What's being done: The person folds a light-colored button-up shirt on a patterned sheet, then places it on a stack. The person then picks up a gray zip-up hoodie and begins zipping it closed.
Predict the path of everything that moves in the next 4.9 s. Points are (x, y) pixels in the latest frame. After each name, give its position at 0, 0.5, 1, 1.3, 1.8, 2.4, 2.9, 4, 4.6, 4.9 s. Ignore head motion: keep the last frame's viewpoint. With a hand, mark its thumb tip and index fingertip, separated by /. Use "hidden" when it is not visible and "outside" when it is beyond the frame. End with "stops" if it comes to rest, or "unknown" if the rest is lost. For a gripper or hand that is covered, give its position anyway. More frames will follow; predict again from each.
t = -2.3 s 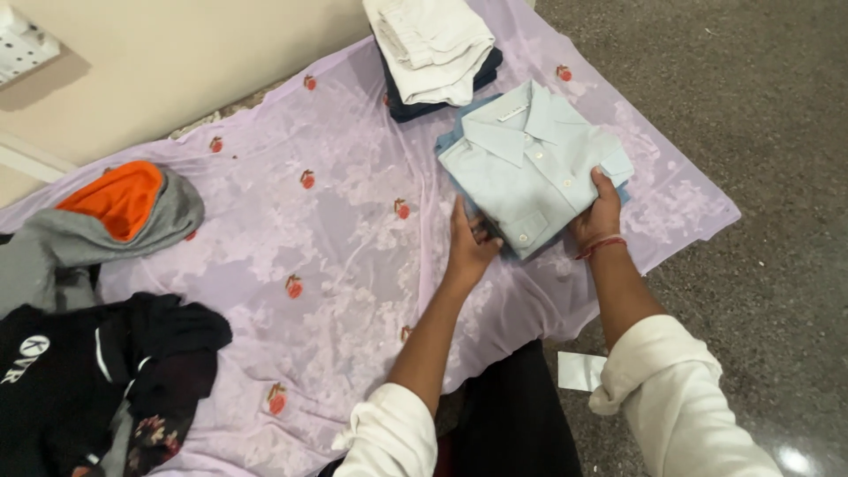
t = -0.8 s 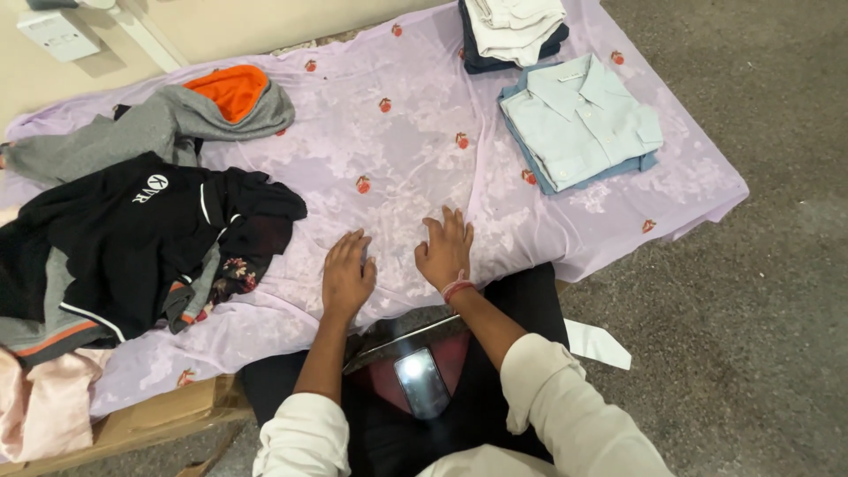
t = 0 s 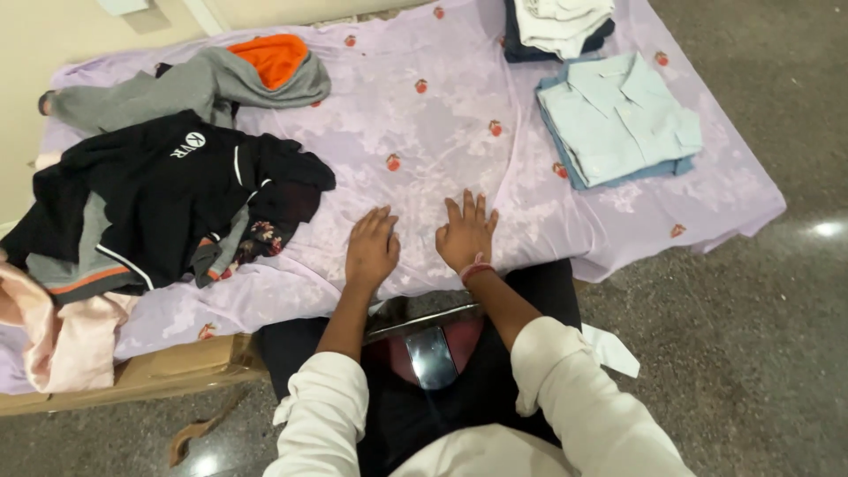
gray zip-up hoodie with orange trim: (186, 90) (186, 90) (186, 90) (186, 90) (186, 90) (186, 90) (186, 90) (186, 90) (192, 101) (245, 122)
left hand: (393, 232)/(392, 213) (394, 240)/(383, 215) (383, 246)/(379, 226) (382, 243)/(379, 224) (381, 243)/(379, 224) (381, 245)/(379, 227) (266, 156)/(253, 134) (206, 139)/(187, 135) (206, 125)/(189, 104) unknown

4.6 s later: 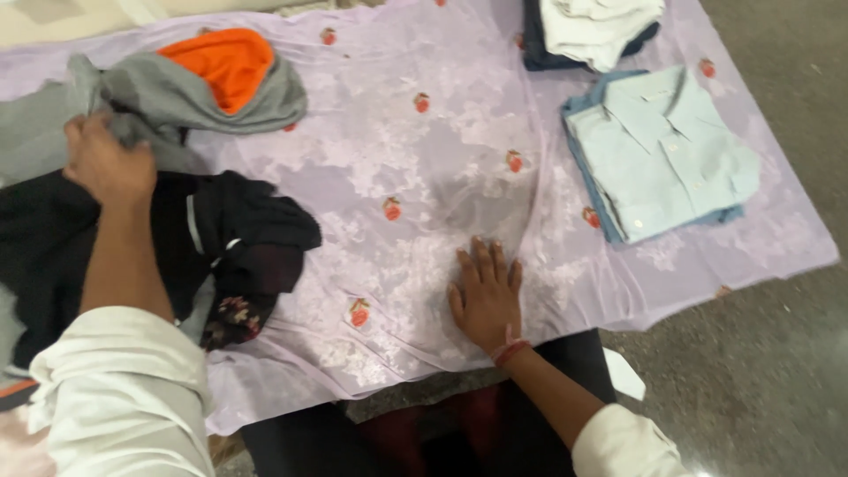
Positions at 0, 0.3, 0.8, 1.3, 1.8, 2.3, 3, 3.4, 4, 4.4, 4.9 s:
gray zip-up hoodie with orange trim: (113, 113) (195, 162) (349, 253) (362, 281) (344, 145) (451, 180) (426, 239) (508, 267) (538, 259) (538, 279) (546, 270)
black top with white logo and trim: (66, 245) (66, 245) (66, 245) (66, 245) outside (95, 303) (92, 356) stops
right hand: (454, 286)/(463, 250) (455, 288)/(464, 251) (473, 298)/(497, 253) (469, 305)/(458, 283) (549, 1)/outside (684, 8)/outside (400, 329)/(398, 306) (602, 323)/(598, 304) (664, 282)/(731, 282) (701, 273)/(681, 244) (567, 265)/(569, 259)

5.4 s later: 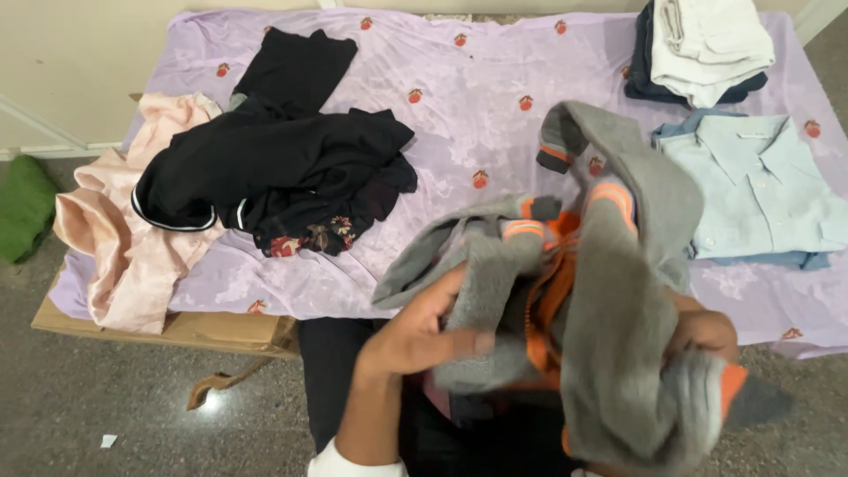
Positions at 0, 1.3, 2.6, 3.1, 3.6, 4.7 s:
gray zip-up hoodie with orange trim: (570, 285) (454, 173) (452, 191) stops
left hand: (479, 347)/(490, 273) (397, 251)/(374, 221) (464, 274)/(468, 275) (464, 271)/(452, 264) (464, 271)/(451, 266) (464, 281)/(465, 251)
right hand: (660, 336)/(645, 337) (610, 278)/(613, 255) (477, 269)/(478, 269) (463, 281)/(475, 259) (473, 276)/(475, 267) (475, 270)/(476, 265)

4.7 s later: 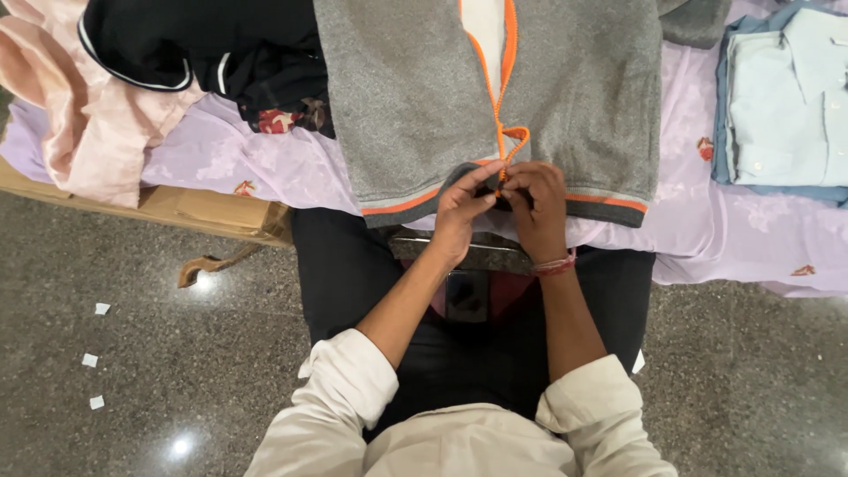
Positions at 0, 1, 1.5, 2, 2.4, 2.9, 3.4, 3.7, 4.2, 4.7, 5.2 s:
left hand: (492, 203)/(498, 168) (486, 185)/(485, 168) (488, 183)/(487, 168) (486, 180)/(489, 168) (486, 178)/(490, 169) (487, 180)/(489, 168) (474, 166)/(478, 155) (482, 174)/(486, 157) (490, 180)/(489, 159) (490, 182)/(490, 162) (490, 184)/(495, 166)
right hand: (508, 192)/(511, 186) (483, 204)/(498, 186) (482, 202)/(499, 192) (481, 199)/(497, 190) (488, 200)/(500, 187) (483, 208)/(496, 198) (479, 216)/(489, 201) (487, 205)/(507, 188) (483, 205)/(502, 191) stops

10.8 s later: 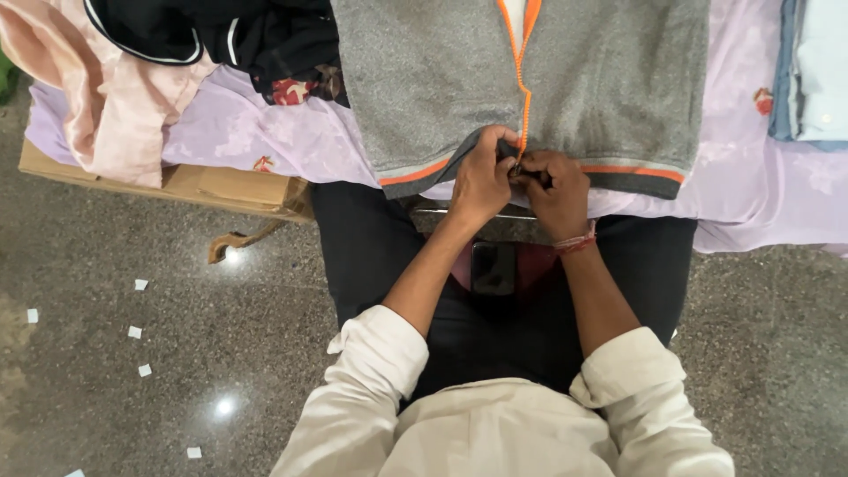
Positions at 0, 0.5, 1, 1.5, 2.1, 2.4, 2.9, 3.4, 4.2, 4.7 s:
gray zip-up hoodie with orange trim: (521, 77) (515, 66) (513, 65) (515, 58) stops
left hand: (509, 158)/(510, 139) (514, 167)/(503, 188) (508, 158)/(505, 177) (508, 163)/(502, 177) (508, 166)/(502, 181) (508, 164)/(506, 179) (509, 163)/(499, 181) (512, 167)/(502, 186) (511, 167)/(508, 180) (508, 166)/(509, 178)
right hand: (526, 174)/(529, 164) (523, 173)/(533, 158) (517, 180)/(525, 163) (512, 184)/(522, 167) (519, 176)/(525, 162) (512, 184)/(524, 164) (517, 179)/(525, 163) (520, 178)/(528, 163) (544, 163)/(540, 134) (520, 177)/(528, 162)

